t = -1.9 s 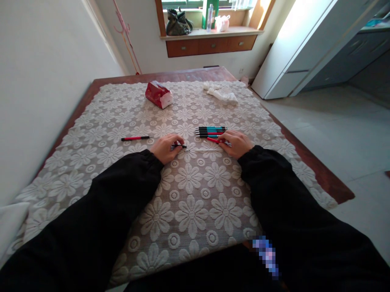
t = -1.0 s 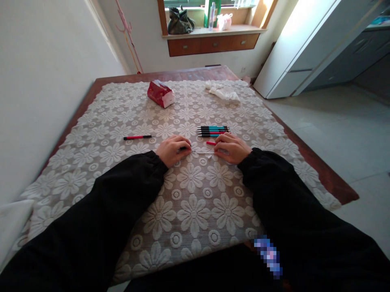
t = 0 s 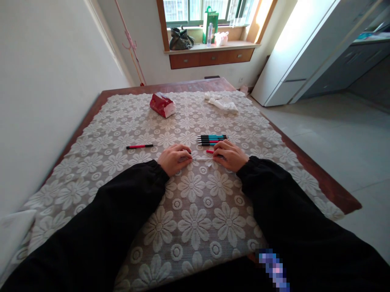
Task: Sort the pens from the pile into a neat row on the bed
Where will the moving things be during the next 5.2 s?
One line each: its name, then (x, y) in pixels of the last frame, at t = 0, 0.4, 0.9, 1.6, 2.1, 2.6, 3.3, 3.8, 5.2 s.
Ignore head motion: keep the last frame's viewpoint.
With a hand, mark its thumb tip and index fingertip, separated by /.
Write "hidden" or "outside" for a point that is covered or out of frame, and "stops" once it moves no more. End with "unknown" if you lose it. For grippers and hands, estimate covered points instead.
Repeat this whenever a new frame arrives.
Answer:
black pen tip section: (187, 155) (187, 154) (188, 153) (188, 153) (185, 154) (182, 159) (187, 156) (196, 161) (199, 158)
left hand: (191, 160)/(191, 160) (193, 159)/(193, 159) (191, 160)/(191, 160) (191, 160)/(191, 160) (185, 156)/(190, 150) (182, 161)/(187, 161) (186, 157)/(190, 157) (197, 163)/(199, 161) (197, 160)/(203, 160)
right hand: (212, 158)/(213, 159) (209, 159)/(208, 159) (219, 158)/(218, 159) (216, 159)/(216, 159) (216, 159)/(215, 158) (215, 158)/(215, 159) (215, 157)/(215, 158) (211, 159)/(212, 159) (218, 154)/(218, 152)

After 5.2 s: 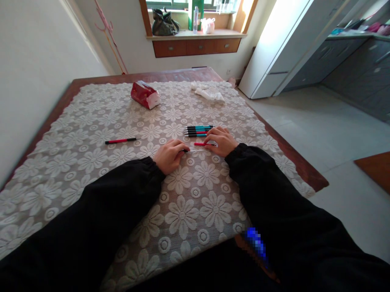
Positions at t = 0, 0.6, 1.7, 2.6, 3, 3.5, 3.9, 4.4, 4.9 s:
red and black pen: (201, 144) (210, 149) (191, 142) (191, 146) (190, 147) (191, 147) (189, 146) (191, 146) (192, 144)
black pen tip section: (185, 150) (186, 150) (178, 143) hidden hidden hidden hidden hidden hidden
left hand: (183, 152)/(190, 151) (183, 152)/(191, 151) (183, 146)/(184, 142) (184, 147)/(185, 144) (185, 148)/(186, 145) (186, 149)/(186, 146) (186, 146)/(185, 143) (185, 146)/(184, 143) (183, 143)/(182, 146)
right hand: (205, 145)/(205, 143) (214, 150)/(213, 148) (194, 145)/(192, 140) (190, 149)/(191, 145) (190, 149)/(190, 145) (190, 149)/(191, 147) (190, 148)/(191, 147) (191, 146)/(192, 146) (191, 144)/(192, 144)

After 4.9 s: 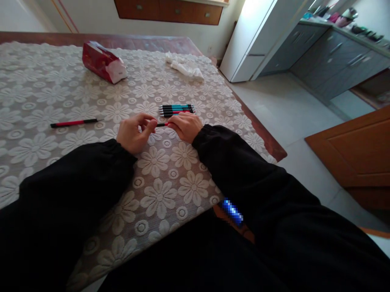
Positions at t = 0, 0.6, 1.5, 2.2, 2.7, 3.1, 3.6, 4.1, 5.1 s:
red and black pen: (168, 124) (169, 126) (168, 125) (168, 122) (169, 113) (171, 118) (175, 120) (181, 117) (180, 118)
red and black pen: (74, 123) (74, 123) (74, 123) (74, 123) (74, 123) (74, 123) (74, 123) (95, 122) (144, 120)
left hand: (156, 123)/(156, 127) (158, 127)/(157, 128) (156, 124)/(156, 136) (152, 122)/(148, 137) (152, 120)/(154, 129) (154, 122)/(155, 131) (155, 125)/(157, 125) (97, 119)/(100, 111) (140, 113)/(134, 108)
right hand: (166, 125)/(168, 125) (166, 125)/(169, 126) (168, 127)/(168, 124) (176, 124)/(179, 121) (186, 105)/(174, 114) (189, 113)/(178, 116) (186, 120)/(187, 118) (189, 117)/(191, 116) (196, 110)/(192, 112)

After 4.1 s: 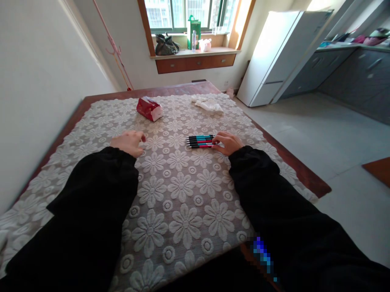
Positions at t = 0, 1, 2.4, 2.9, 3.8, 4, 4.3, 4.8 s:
red and black pen: (142, 151) (177, 151) (176, 176) (175, 176) (177, 175) (177, 175) (185, 167) (199, 155)
left hand: (142, 149)/(144, 142) (175, 146)/(170, 142) (186, 162)/(192, 145) (185, 163)/(190, 145) (186, 163)/(189, 145) (185, 163)/(189, 144) (188, 159)/(190, 150) (195, 157)/(189, 154)
right hand: (212, 146)/(213, 145) (218, 140)/(215, 142) (217, 145)/(215, 146) (221, 144)/(216, 143) (212, 147)/(211, 147) (212, 147)/(212, 146) (212, 146)/(212, 145) (201, 156)/(200, 156)

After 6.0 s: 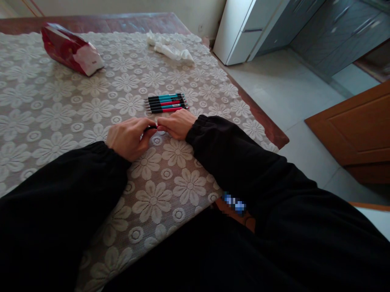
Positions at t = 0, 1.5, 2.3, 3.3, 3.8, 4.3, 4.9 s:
left hand: (154, 132)/(157, 127) (153, 128)/(153, 130) (153, 127)/(153, 128) (151, 123)/(153, 123) (150, 124)/(152, 124) (152, 122)/(152, 122) (143, 115)/(143, 137)
right hand: (156, 128)/(161, 126) (156, 128)/(156, 125) (156, 128)/(158, 125) (158, 125)/(160, 124) (164, 122)/(160, 123) (167, 122)/(159, 122) (169, 123)/(156, 123)

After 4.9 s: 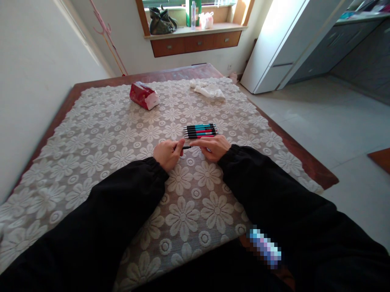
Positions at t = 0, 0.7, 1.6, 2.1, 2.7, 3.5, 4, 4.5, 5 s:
red and black pen: (194, 146) (199, 140) (208, 147) (208, 148) (206, 144) (209, 146) (208, 147) (203, 150) (201, 150)
left hand: (184, 139)/(180, 156) (181, 139)/(180, 139) (186, 146)/(186, 144) (190, 152)/(187, 145) (187, 152)/(190, 146) (187, 152)/(190, 148) (194, 153)/(193, 149) stops
right hand: (202, 147)/(191, 146) (205, 145)/(195, 144) (205, 149)/(203, 148) (197, 156)/(207, 147) (204, 145)/(197, 147) (205, 147)/(200, 144) (200, 147)/(200, 147) (195, 150)/(196, 151) (196, 151)/(195, 150)

